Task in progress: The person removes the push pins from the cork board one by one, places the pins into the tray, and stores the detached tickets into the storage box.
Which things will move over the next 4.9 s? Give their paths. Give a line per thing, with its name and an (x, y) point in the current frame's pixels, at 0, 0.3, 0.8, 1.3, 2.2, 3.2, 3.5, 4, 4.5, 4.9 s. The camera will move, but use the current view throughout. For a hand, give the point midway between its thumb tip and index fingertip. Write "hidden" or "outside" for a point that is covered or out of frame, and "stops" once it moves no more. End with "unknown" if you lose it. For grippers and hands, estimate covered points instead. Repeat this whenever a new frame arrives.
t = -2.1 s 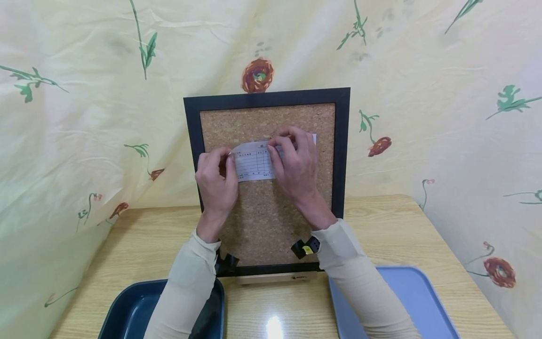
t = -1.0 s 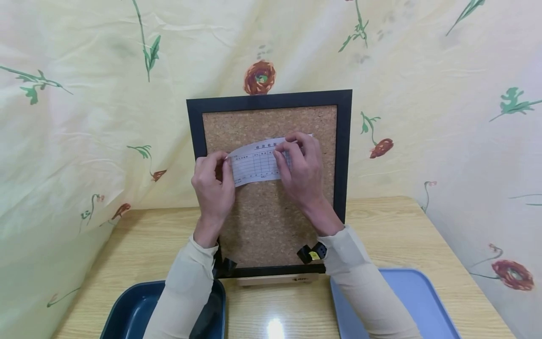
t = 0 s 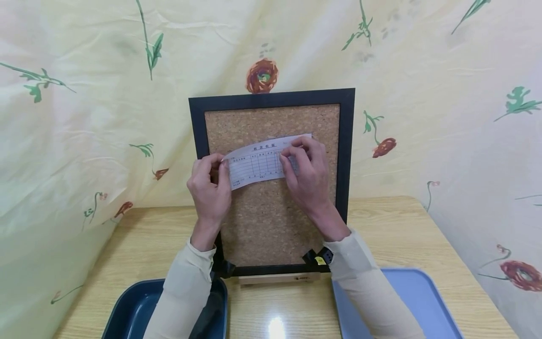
white paper ticket: (269, 159) (267, 161) (265, 163) (263, 164) (260, 168) (253, 175) (252, 177) (247, 182) (247, 185) (245, 188)
small push pin: (280, 153) (282, 155) (284, 158) (288, 160) (290, 164) (293, 170) (296, 170) (298, 173) (300, 175) (301, 179)
left hand: (233, 159) (232, 161) (229, 164) (226, 166) (223, 169) (217, 176) (216, 179) (211, 182) (211, 186) (209, 188)
right hand: (292, 154) (294, 156) (296, 157) (300, 159) (302, 163) (306, 169) (309, 170) (311, 173) (313, 176) (314, 178)

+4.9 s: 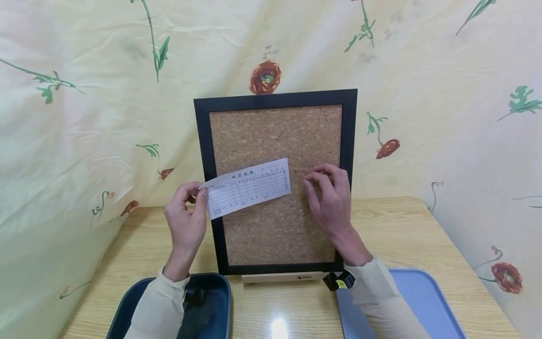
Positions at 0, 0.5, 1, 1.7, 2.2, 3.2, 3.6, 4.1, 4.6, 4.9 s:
white paper ticket: (248, 187) (247, 190) (246, 194) (242, 200) (239, 202) (236, 212) (236, 213) (234, 215) (229, 221) (227, 223)
small push pin: (304, 179) (306, 183) (308, 188) (310, 191) (311, 193) (315, 202) (318, 203) (320, 207) (321, 211) (323, 212)
left hand: (213, 188) (211, 192) (209, 195) (206, 201) (202, 204) (198, 212) (199, 214) (197, 216) (192, 222) (190, 224)
right hand: (317, 178) (318, 182) (320, 186) (323, 191) (323, 193) (328, 201) (330, 204) (331, 207) (333, 211) (335, 212)

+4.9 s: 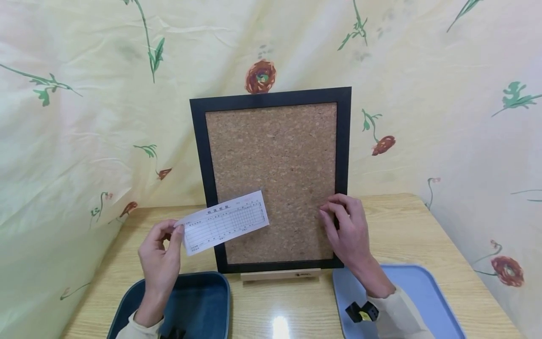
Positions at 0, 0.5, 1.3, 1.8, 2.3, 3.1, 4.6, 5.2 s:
white paper ticket: (224, 222) (222, 229) (220, 233) (218, 237) (214, 240) (209, 245) (197, 263) (192, 267)
small push pin: (319, 209) (326, 214) (332, 218) (334, 221) (335, 225) (339, 231) (353, 244) (358, 249)
left hand: (188, 224) (185, 231) (183, 236) (180, 239) (177, 243) (171, 248) (158, 268) (153, 274)
right hand: (331, 209) (337, 213) (343, 218) (346, 222) (347, 226) (351, 232) (364, 246) (371, 253)

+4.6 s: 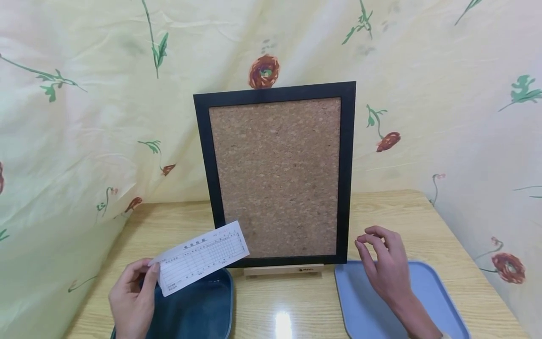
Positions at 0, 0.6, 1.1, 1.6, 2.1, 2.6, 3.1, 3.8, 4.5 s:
white paper ticket: (201, 258) (196, 262) (190, 268) (184, 274) (177, 279) (174, 283) (171, 289) (175, 298) (177, 308)
small push pin: (356, 240) (361, 245) (366, 249) (369, 254) (372, 259) (375, 263) (377, 268) (379, 274) (381, 278)
left hand: (163, 263) (158, 268) (150, 275) (145, 283) (138, 287) (133, 290) (131, 294) (138, 298) (143, 302)
right hand: (367, 242) (374, 249) (378, 253) (381, 258) (384, 262) (388, 266) (390, 272) (391, 278) (394, 282)

